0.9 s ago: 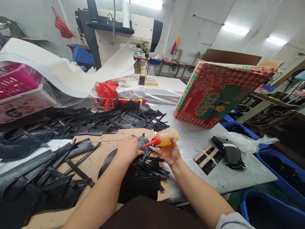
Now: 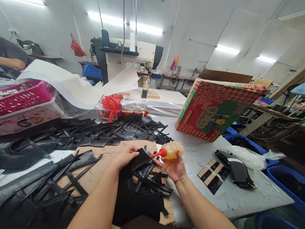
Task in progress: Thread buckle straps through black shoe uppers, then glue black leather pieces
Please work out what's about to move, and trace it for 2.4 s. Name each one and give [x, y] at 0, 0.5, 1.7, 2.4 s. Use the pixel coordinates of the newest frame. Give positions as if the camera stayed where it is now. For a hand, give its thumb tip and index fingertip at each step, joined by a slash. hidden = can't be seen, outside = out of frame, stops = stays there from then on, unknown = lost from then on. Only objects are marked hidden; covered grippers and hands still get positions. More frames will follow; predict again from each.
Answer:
yellow glue bottle with red nozzle: [171, 151] [169, 140] [176, 148] [205, 180]
left hand: [140, 153]/[137, 153] [141, 154]/[140, 156] [142, 153]/[142, 156] [131, 165]/[127, 156]
right hand: [178, 149]/[169, 147] [166, 144]/[168, 136] [173, 153]/[175, 143] [217, 181]/[199, 175]

